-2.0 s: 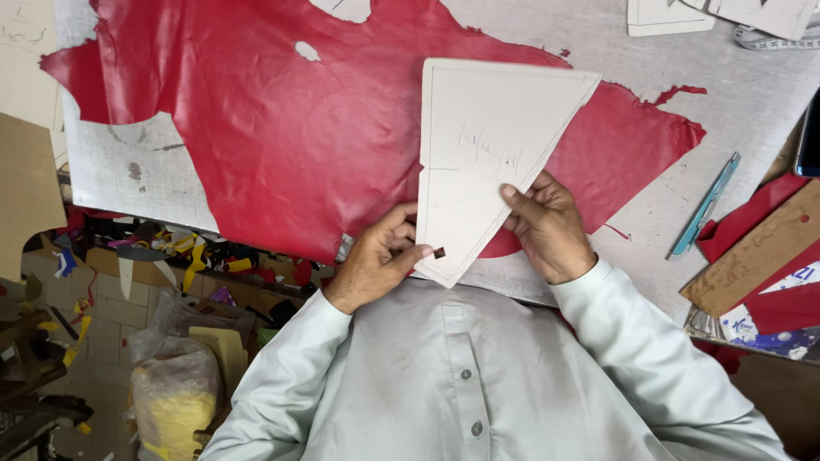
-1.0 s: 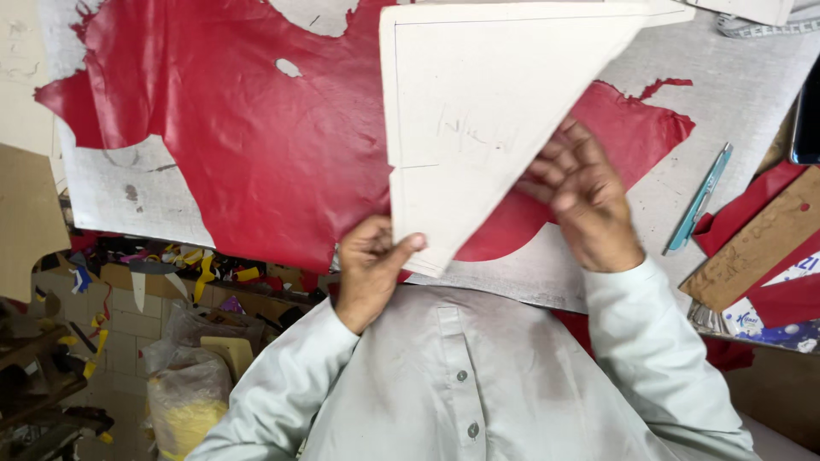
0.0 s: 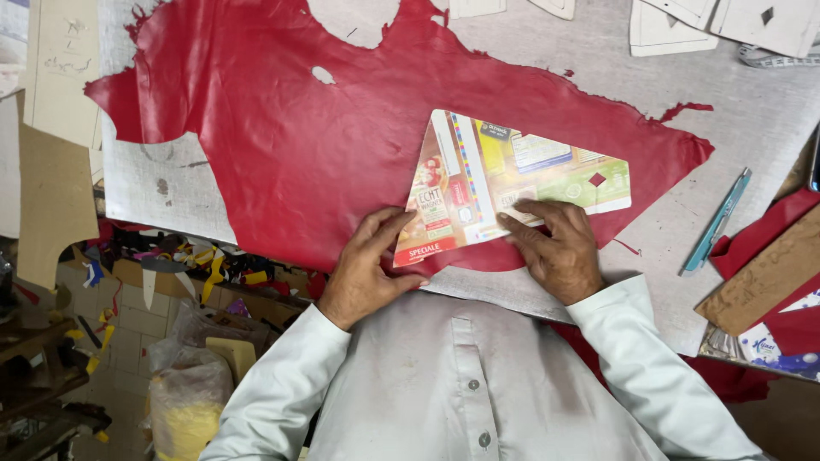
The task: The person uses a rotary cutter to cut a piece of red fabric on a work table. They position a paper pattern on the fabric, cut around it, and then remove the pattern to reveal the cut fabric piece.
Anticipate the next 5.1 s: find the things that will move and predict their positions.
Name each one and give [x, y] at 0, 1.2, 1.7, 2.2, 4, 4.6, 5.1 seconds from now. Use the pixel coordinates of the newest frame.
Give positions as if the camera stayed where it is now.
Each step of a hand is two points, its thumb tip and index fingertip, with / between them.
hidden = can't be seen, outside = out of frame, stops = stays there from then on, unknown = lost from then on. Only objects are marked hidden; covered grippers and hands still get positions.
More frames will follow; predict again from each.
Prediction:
triangular cardboard pattern with printed back: [500, 183] [486, 191] [480, 193] [489, 197] [507, 179] stops
large red leather hide: [346, 141] [346, 141] [346, 141] [346, 141] hidden [374, 133] [355, 136]
left hand: [419, 277]/[408, 211] [429, 259]/[420, 226] [424, 265]/[416, 226] [417, 267]/[411, 226] unknown
right hand: [525, 238]/[511, 216] [595, 231]/[609, 207] [587, 234]/[599, 216] [584, 234]/[598, 210] unknown

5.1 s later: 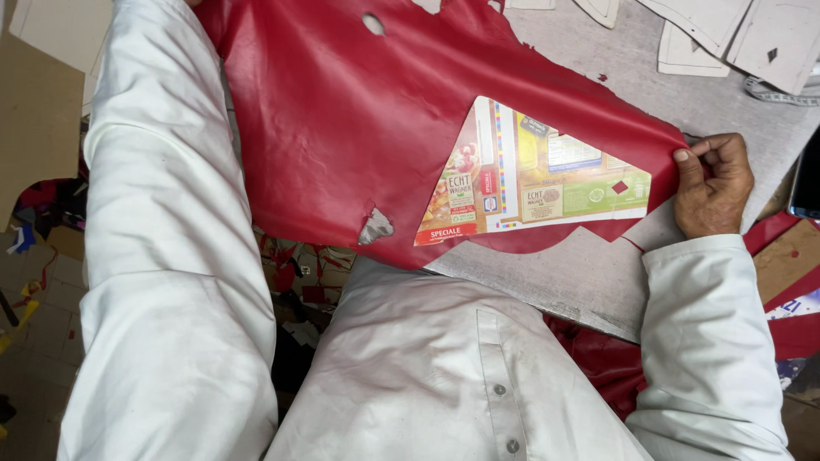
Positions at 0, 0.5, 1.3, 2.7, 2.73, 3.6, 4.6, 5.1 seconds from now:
large red leather hide: [378, 115] [396, 103] [383, 104] stops
large white trapezoid paper pattern: [600, 8] [600, 8] [600, 8] [600, 8] [600, 8] outside outside outside
right hand: [680, 150]/[692, 157] [698, 164]/[704, 162] [609, 223]/[628, 206] [605, 216]/[618, 187] [606, 217]/[618, 187] [580, 8]/outside outside outside

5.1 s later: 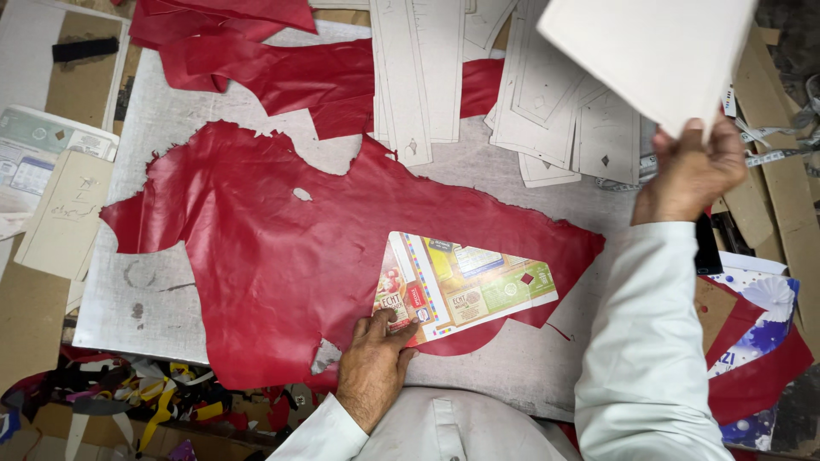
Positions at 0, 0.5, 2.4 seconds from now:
large white trapezoid paper pattern: [653, 45] [416, 97] [416, 97]
white paper pattern piece: [533, 122] [533, 122] [674, 128]
right hand: [695, 123]/[697, 113] [547, 110]/[584, 97] [701, 154]/[746, 153]

